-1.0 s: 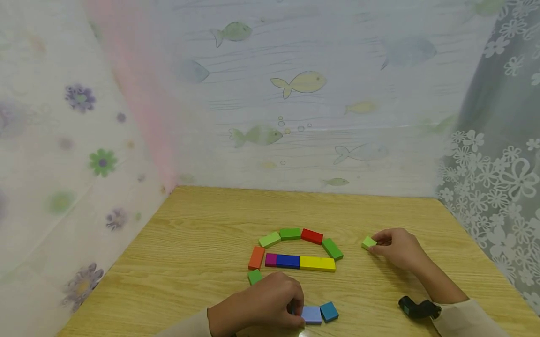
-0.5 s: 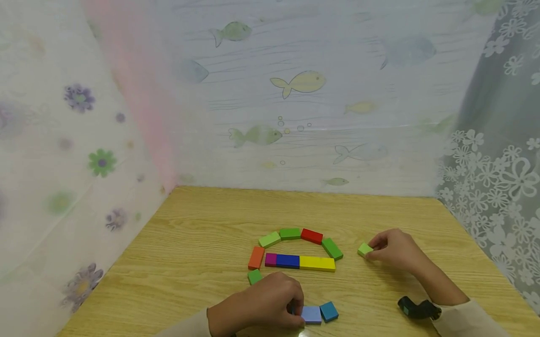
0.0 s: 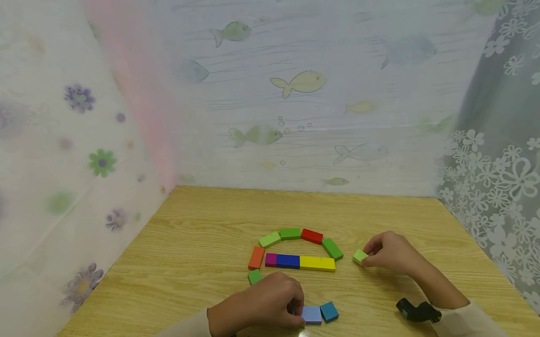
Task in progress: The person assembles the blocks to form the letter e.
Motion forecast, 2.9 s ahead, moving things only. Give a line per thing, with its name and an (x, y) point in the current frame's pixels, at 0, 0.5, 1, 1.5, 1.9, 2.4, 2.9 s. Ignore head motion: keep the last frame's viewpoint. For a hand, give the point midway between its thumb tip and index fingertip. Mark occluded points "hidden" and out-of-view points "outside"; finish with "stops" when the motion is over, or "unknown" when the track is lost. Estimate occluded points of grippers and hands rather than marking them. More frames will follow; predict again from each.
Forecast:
small light green block: (360, 256) (353, 271) (347, 284) (344, 293) (341, 298) stops
right hand: (359, 259) (353, 274) (347, 286) (345, 295) (343, 300) stops

